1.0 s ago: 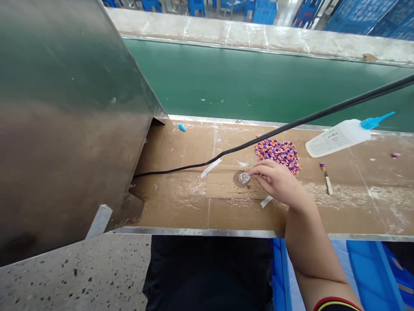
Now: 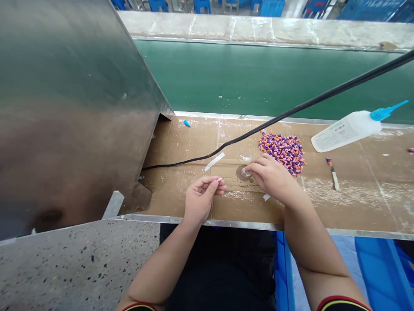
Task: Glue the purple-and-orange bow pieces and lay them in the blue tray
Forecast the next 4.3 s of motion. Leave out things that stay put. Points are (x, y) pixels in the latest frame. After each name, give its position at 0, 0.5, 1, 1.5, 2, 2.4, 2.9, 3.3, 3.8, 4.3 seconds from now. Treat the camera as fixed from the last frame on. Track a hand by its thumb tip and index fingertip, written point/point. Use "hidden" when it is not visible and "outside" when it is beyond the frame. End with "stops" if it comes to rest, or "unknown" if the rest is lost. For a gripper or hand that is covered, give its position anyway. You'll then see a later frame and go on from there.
purple-and-orange bow piece: (245, 170) (240, 173) (231, 197) (237, 198) (234, 195) (234, 194) (236, 195) stops
small pink piece: (219, 180) (222, 179) (227, 187) (230, 191) (231, 192) (232, 193) (234, 194) stops
left hand: (221, 180)/(219, 179) (226, 180)/(224, 173) (227, 189)/(225, 180) (231, 192)/(230, 191) (230, 194)/(229, 194) (232, 196)/(231, 196) (232, 198)/(233, 197) (231, 201)/(237, 192) (232, 200)/(240, 194) (230, 198)/(235, 188)
right hand: (250, 170)/(244, 174) (244, 174)/(239, 177) (236, 199)/(232, 200) (241, 200)/(237, 200) (235, 197)/(231, 195) (235, 197)/(232, 195) (237, 199)/(235, 197) stops

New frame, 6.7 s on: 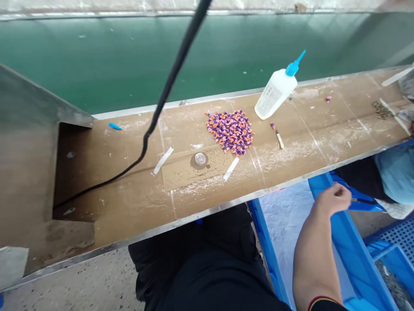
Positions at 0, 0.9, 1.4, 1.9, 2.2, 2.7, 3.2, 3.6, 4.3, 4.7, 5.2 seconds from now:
purple-and-orange bow piece: hidden hidden (202, 148) (197, 155) (196, 156) (198, 156) (188, 179) (182, 188) (180, 190) (182, 191) (185, 190)
small pink piece: hidden hidden (88, 309) (172, 193) (175, 184) (173, 183) (168, 188) (173, 189) (177, 190) (179, 191) (182, 190)
right hand: (329, 178)/(319, 173) (205, 115)/(204, 113) (199, 151)/(202, 151) (199, 155)/(196, 157) (202, 156)/(195, 160) (204, 155)/(197, 160) (191, 177)/(186, 177) (183, 190)/(178, 189) (183, 192)/(177, 191) (185, 195)/(177, 192) (188, 191)/(182, 190)

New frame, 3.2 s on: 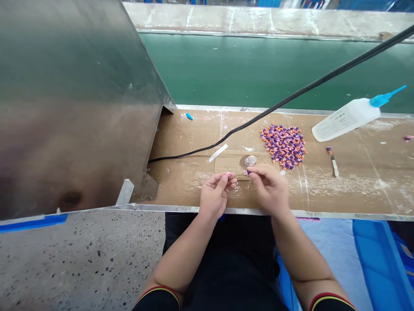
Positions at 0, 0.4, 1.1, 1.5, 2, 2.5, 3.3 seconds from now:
purple-and-orange bow piece: (247, 172) (238, 178) (237, 179) (239, 181) (242, 181) (242, 180) (239, 183)
small pink piece: (228, 175) (233, 176) (235, 178) (237, 180) (240, 180) (240, 179) (237, 181)
left hand: (229, 175)/(229, 175) (233, 177)/(232, 178) (235, 180)/(235, 179) (234, 183)/(238, 181) (237, 186)/(242, 179) (237, 187)/(243, 177) (235, 185)/(238, 183)
right hand: (251, 171)/(245, 170) (240, 180)/(235, 178) (240, 182)/(235, 179) (240, 185)/(239, 180) (244, 183)/(243, 179) (242, 184)/(242, 180) (239, 187)/(240, 186)

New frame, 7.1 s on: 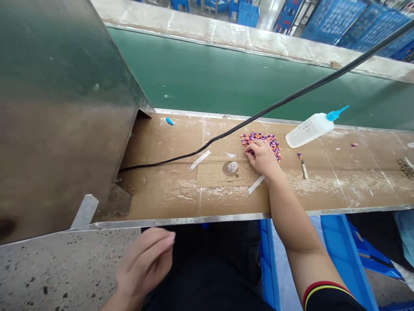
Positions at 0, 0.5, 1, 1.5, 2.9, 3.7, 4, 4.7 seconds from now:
purple-and-orange bow piece: hidden hidden (247, 144) (234, 161) (223, 190) (227, 198) (229, 196) (223, 195)
small pink piece: (172, 236) (220, 193) (218, 190) (215, 187) (213, 186) (214, 191) (219, 192) (221, 193)
left hand: (165, 241)/(170, 245) (218, 193)/(223, 194) (216, 192)/(220, 192) (213, 191)/(219, 188) (217, 186)/(215, 186) (215, 192)/(216, 192) (219, 194)/(218, 193) (221, 196)/(219, 193)
right hand: (246, 152)/(244, 154) (249, 148)/(242, 147) (249, 145)/(244, 147) (238, 162)/(232, 164) (227, 187)/(221, 190) (230, 198)/(225, 197) (228, 198)/(227, 194) (224, 198)/(222, 196)

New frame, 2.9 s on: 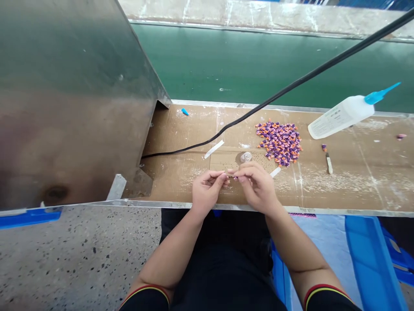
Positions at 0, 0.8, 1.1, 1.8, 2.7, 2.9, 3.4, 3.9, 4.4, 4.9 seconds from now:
purple-and-orange bow piece: (235, 177) (238, 186) (240, 184) (235, 183) (238, 183) (238, 182) (240, 182) (241, 182) (243, 181) (248, 190)
small pink piece: (225, 174) (226, 179) (230, 179) (233, 181) (236, 182) (237, 181) (238, 181) (239, 181) (240, 181) (245, 189)
left hand: (229, 174)/(228, 174) (227, 179)/(228, 180) (231, 181)/(230, 181) (233, 183)/(231, 181) (234, 185)/(237, 181) (233, 186)/(238, 180) (234, 187)/(240, 181) (235, 188)/(242, 180) (234, 186)/(239, 179) (236, 189)/(240, 185)
right hand: (240, 175)/(233, 178) (242, 186)/(237, 185) (240, 186)/(239, 182) (236, 186)/(234, 184) (238, 185)/(237, 185) (239, 184)/(238, 183) (240, 185)/(239, 184) (241, 185)/(240, 184) (245, 184)/(241, 182) (249, 188)/(244, 189)

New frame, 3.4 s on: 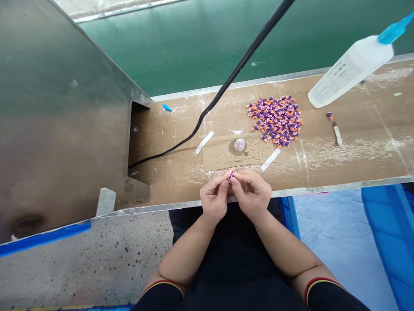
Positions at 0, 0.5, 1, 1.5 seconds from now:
purple-and-orange bow piece: (232, 175) (233, 174) (235, 173) (242, 181)
small pink piece: (230, 174) (231, 173) (232, 173) (239, 180)
right hand: (233, 178)/(231, 177) (234, 177)/(232, 177) (238, 176)/(232, 174) (244, 179)/(238, 180)

